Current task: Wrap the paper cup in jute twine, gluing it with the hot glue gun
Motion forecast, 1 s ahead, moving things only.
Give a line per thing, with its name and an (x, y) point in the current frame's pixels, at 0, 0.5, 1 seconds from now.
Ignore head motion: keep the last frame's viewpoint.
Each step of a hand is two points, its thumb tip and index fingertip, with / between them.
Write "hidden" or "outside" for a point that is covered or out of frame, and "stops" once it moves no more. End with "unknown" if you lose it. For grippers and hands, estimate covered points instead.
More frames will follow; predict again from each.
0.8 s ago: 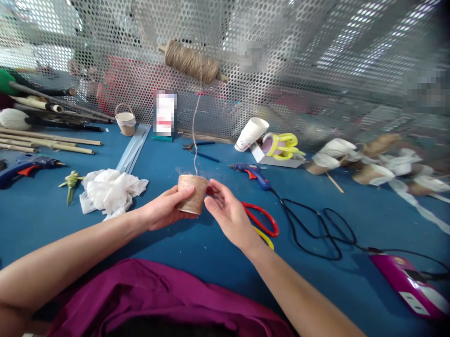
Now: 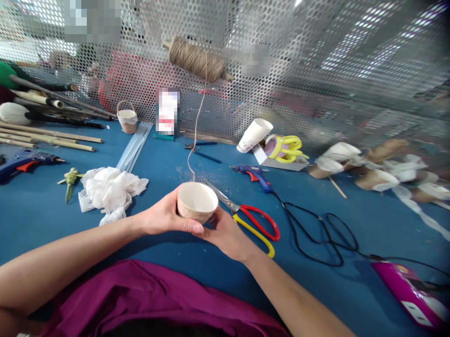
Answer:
left hand: (206, 232)/(205, 195) (205, 203)/(200, 192) (202, 214)/(202, 192)
right hand: (190, 230)/(191, 195) (197, 209)/(195, 196) (200, 212)/(199, 192)

